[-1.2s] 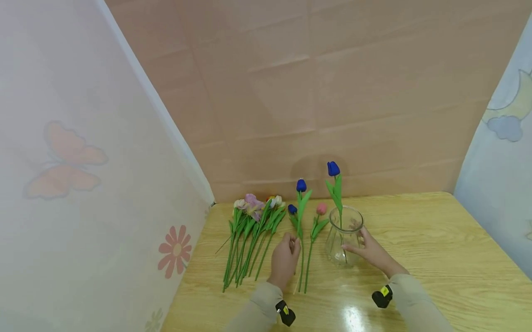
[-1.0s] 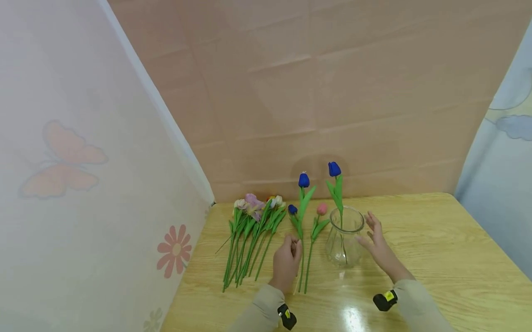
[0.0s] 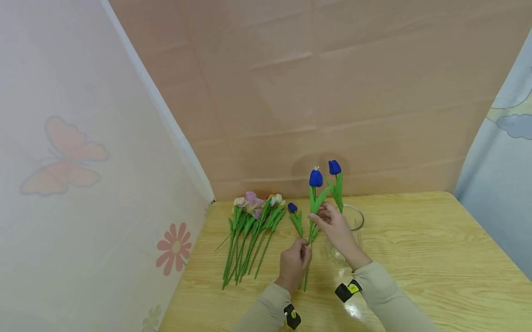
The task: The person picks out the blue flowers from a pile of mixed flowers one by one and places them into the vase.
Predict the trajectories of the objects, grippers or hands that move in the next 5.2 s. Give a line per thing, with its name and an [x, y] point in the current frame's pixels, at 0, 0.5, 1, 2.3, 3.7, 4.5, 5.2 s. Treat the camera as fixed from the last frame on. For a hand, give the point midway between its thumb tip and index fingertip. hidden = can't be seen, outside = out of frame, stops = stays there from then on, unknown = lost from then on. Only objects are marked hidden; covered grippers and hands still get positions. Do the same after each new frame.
blue tulip: [313, 217] [322, 215] [375, 190] [347, 213] stops
blue tulip: [300, 232] [300, 232] [300, 232] [300, 232] [300, 232] [299, 210] [304, 213]
left hand: [314, 247] [302, 247] [297, 253] [299, 253] [306, 270] [306, 244] [315, 247]
right hand: [316, 213] [326, 214] [380, 192] [366, 206] [357, 236] [357, 236] [355, 204]

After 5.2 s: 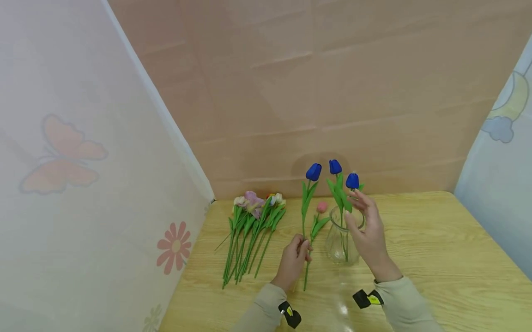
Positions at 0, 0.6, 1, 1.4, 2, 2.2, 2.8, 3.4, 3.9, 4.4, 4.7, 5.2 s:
blue tulip: [304, 213] [312, 220] [324, 218] [343, 215] [399, 190] [387, 193] [377, 192] [362, 198] [358, 208] stops
left hand: [315, 247] [323, 252] [310, 250] [293, 259] [295, 259] [295, 260] [296, 260] [296, 261] [296, 261] [296, 261] [299, 263] [311, 267]
right hand: [355, 204] [314, 223] [326, 224] [345, 220] [398, 188] [388, 192] [375, 193] [367, 197] [367, 205] [378, 213] [365, 232] [361, 237]

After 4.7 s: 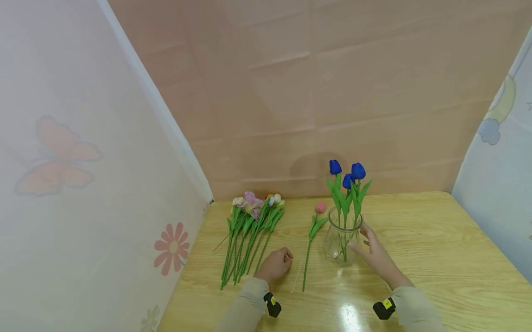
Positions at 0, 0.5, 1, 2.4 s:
pink tulip: [311, 239] [311, 239] [298, 230] [255, 221]
left hand: [297, 264] [310, 267] [300, 256] [251, 256]

